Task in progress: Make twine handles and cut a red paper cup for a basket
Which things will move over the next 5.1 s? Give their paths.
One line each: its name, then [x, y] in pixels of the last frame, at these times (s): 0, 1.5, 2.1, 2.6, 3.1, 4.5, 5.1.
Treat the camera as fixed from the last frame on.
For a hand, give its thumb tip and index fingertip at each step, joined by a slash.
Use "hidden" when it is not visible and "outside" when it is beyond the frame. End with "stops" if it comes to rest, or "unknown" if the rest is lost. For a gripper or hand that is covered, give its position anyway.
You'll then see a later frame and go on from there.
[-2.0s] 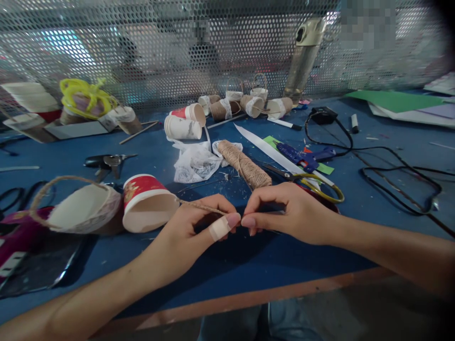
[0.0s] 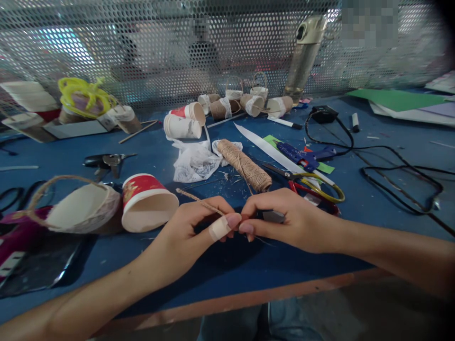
twine-wrapped wire: [222, 214] [221, 211] [223, 212] [221, 211] [223, 203] [216, 209] [212, 199]
left hand: [239, 216]/[229, 244] [235, 216]/[234, 234] [238, 218]/[237, 231] [233, 215]/[233, 228] [236, 215]/[236, 224] [235, 216]/[236, 227] [227, 203]/[228, 214]
right hand: [238, 233]/[243, 237] [240, 237]/[247, 232] [241, 240]/[250, 233] [241, 234]/[245, 234] [240, 239]/[246, 232] [239, 237]/[249, 230] [243, 220]/[245, 221]

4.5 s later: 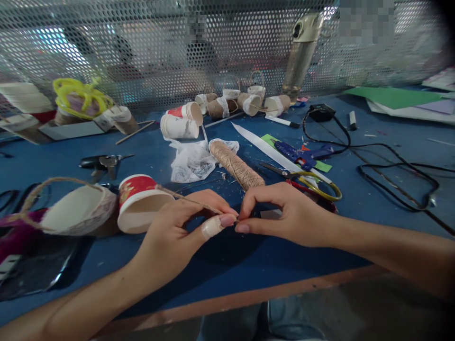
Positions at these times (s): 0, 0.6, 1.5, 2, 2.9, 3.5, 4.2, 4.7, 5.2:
twine-wrapped wire: [212, 209] [208, 199] [210, 201] [212, 203] [212, 203] [213, 203] [210, 210] [216, 226] [223, 242]
left hand: [231, 216]/[232, 227] [223, 203]/[224, 214] [220, 202]/[226, 213] [229, 208]/[233, 219] [233, 217]/[236, 224] [233, 217]/[234, 224] [228, 228]/[228, 234] [231, 237]/[232, 251] [240, 269]/[243, 283]
right hand: [235, 237]/[246, 230] [239, 220]/[242, 220] [238, 225]/[243, 228] [238, 224]/[245, 229] [240, 230]/[245, 232] [240, 227]/[246, 232] [252, 181]/[252, 170] [255, 178]/[250, 156] [258, 172]/[248, 161]

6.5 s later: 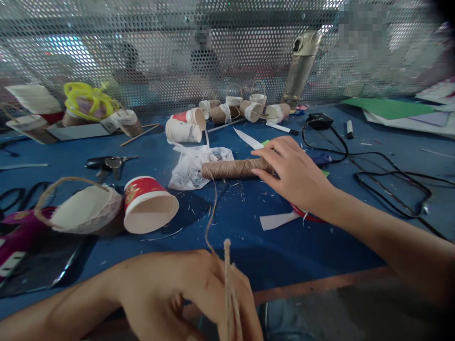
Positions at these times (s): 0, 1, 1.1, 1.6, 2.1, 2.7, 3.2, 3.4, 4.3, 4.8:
twine-wrapped wire: [229, 311] [220, 282] [225, 258] [230, 212] [220, 196] [214, 200] [215, 209] [214, 210] [209, 222] [224, 236]
spool of jute twine: [237, 170] [235, 156] stops
right hand: [256, 170]/[253, 153] [256, 203]/[221, 191] [257, 213]/[220, 204] [253, 215]/[236, 223] [245, 221]/[246, 219] [243, 214]/[250, 214] [238, 220]/[248, 214] [238, 220]/[250, 212] [242, 221]/[256, 207] [249, 226]/[254, 222]

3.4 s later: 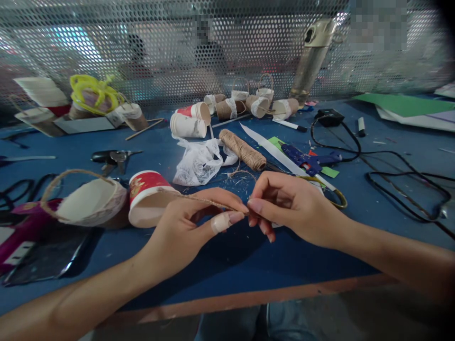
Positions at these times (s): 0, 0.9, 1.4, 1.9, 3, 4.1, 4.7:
twine-wrapped wire: [220, 207] [215, 219] [230, 234] [239, 240] [236, 232] [235, 216] [238, 220]
left hand: [241, 216]/[245, 218] [244, 226]/[253, 221] [247, 214]/[252, 247] [245, 246]/[245, 256] [244, 239]/[247, 246] [239, 220]/[240, 225] [243, 221]/[245, 233]
right hand: [245, 218]/[258, 210] [249, 219]/[264, 205] [256, 225]/[262, 221] [258, 243]/[263, 235] [249, 226]/[258, 224] [245, 228]/[254, 227] [244, 224]/[258, 229]

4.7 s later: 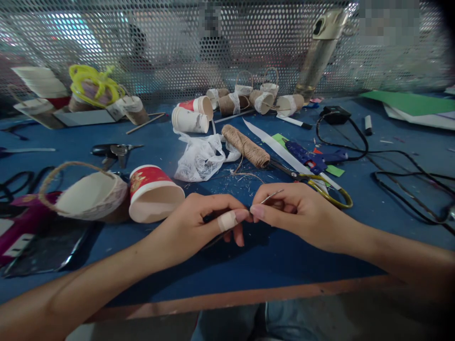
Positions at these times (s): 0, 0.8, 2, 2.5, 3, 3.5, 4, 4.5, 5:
left hand: [247, 218]/[249, 230] [247, 220]/[243, 227] [252, 220]/[247, 230] [250, 223]/[250, 233] [251, 219]/[248, 233] [248, 222]/[251, 238] [252, 225]/[245, 237] [251, 227]/[243, 237] [253, 229]/[243, 240]
right hand: [248, 222]/[262, 227] [252, 207]/[259, 217] [252, 213]/[260, 220] [253, 214]/[260, 220] [254, 217]/[257, 219] [255, 220]/[258, 223] [256, 211]/[254, 216] [260, 213]/[256, 214] [255, 221]/[246, 215]

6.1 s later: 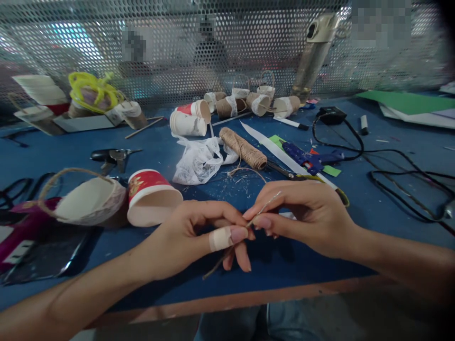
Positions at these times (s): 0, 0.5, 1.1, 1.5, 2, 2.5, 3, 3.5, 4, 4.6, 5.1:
twine-wrapped wire: [243, 229] [241, 216] [241, 220] [240, 217] [241, 217] [241, 218] [241, 216] [238, 213] [238, 216] stops
left hand: [248, 231]/[247, 245] [244, 226]/[240, 232] [248, 228]/[244, 240] [245, 225]/[240, 232] [248, 223]/[244, 235] [245, 218]/[247, 236] [244, 219]/[237, 229] [240, 220]/[237, 223] [236, 222]/[237, 222] [244, 225]/[241, 234] [237, 225]/[236, 229]
right hand: [254, 225]/[250, 229] [249, 217]/[252, 220] [251, 216]/[250, 217] [252, 216]/[251, 218] [252, 215]/[257, 218] [254, 216]/[251, 215] [251, 216]/[249, 213] [250, 216]/[252, 212] [253, 218]/[262, 221] [253, 218]/[255, 217] [253, 220]/[255, 220]

